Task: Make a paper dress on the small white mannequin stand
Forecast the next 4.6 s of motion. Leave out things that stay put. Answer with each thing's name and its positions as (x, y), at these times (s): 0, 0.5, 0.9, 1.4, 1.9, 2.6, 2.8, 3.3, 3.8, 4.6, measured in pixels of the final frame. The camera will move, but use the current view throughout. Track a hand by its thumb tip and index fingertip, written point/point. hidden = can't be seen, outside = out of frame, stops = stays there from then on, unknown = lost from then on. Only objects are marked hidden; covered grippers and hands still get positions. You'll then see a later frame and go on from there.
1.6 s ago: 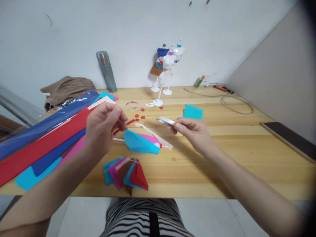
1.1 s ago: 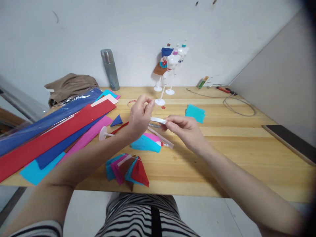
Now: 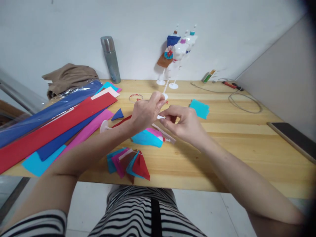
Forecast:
white tape roll: (161, 118) (174, 115) (176, 116) stops
strip of clear tape: hidden hidden hidden hidden (131, 163) (128, 169) (127, 169) (127, 164) (133, 166) (130, 162)
left hand: (163, 100)/(161, 104) (144, 92)/(141, 94) (144, 93)/(140, 97) (136, 106)/(132, 109) (119, 157)/(115, 164) (116, 164)/(117, 170) (116, 163)/(115, 169) (114, 159)/(111, 166) (121, 160)/(120, 168) (119, 155)/(117, 164)
right hand: (160, 119)/(159, 122) (170, 117)/(177, 121) (150, 116)/(143, 128) (149, 128)/(156, 136) (143, 163)/(147, 174) (136, 164)/(141, 174) (134, 166)/(137, 174) (137, 164)/(140, 174) (146, 167)/(149, 179) (142, 165)/(143, 175)

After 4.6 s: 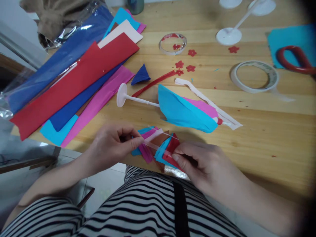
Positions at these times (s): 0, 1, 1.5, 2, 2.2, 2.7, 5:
strip of clear tape: (158, 148) (157, 145) (157, 151) (120, 205) (132, 189) (128, 183) (129, 184)
left hand: (144, 138)/(140, 148) (146, 134)/(140, 143) (143, 139)/(136, 147) (111, 190)/(105, 214) (125, 165)/(121, 180) (133, 155)/(139, 165) (127, 154)/(125, 164)
right hand: (176, 153)/(176, 165) (175, 151)/(176, 162) (175, 159)/(177, 171) (185, 158)/(175, 164) (168, 157)/(158, 159) (157, 163)/(154, 156) (172, 174)/(161, 168)

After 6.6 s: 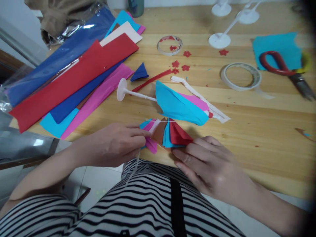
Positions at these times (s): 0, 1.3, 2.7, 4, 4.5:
strip of clear tape: (135, 169) (139, 169) (139, 170) (141, 169) (143, 171)
left hand: (140, 145)/(136, 153) (146, 147)/(147, 155) (147, 149)/(147, 155) (147, 149)/(147, 156) (148, 148)/(145, 157)
right hand: (178, 158)/(173, 155) (182, 144)/(178, 146) (195, 151)/(193, 155) (177, 150)/(174, 153) (167, 141)/(169, 151)

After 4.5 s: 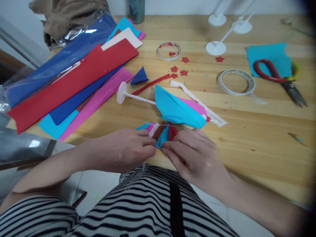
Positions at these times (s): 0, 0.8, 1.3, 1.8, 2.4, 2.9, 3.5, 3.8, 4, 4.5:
strip of clear tape: (142, 174) hidden hidden (194, 152) (183, 148) (178, 140) (183, 142) (178, 148) (181, 154) (170, 151)
right hand: (165, 144)/(167, 154) (188, 145)/(185, 142) (193, 150)/(185, 142) (218, 165)/(192, 154) unknown

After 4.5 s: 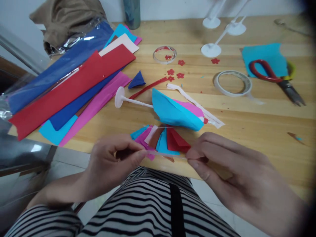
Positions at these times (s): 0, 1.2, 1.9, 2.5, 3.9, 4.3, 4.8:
strip of clear tape: (167, 155) (154, 143) (154, 143) (153, 143) (151, 142) stops
left hand: (147, 150)/(147, 159) (140, 139)/(137, 147) (138, 139)/(135, 145) (136, 139)/(131, 148) (134, 138)/(128, 147) stops
right hand: (195, 157)/(195, 171) (172, 144)/(171, 151) (170, 144)/(169, 147) (169, 145)/(169, 149) (167, 145)/(167, 148) stops

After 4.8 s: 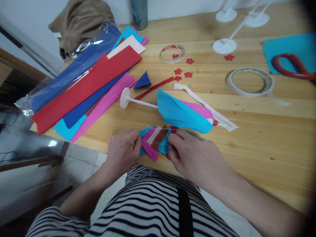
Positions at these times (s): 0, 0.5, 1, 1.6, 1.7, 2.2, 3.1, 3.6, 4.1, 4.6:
left hand: (137, 137)/(134, 147) (137, 137)/(132, 148) (137, 137)/(132, 147) (136, 137)/(139, 140) (136, 138)/(142, 142) (137, 141)/(143, 144) (134, 139)/(141, 145) (130, 141)/(143, 143) (126, 142)/(145, 142) (130, 137)/(143, 139)

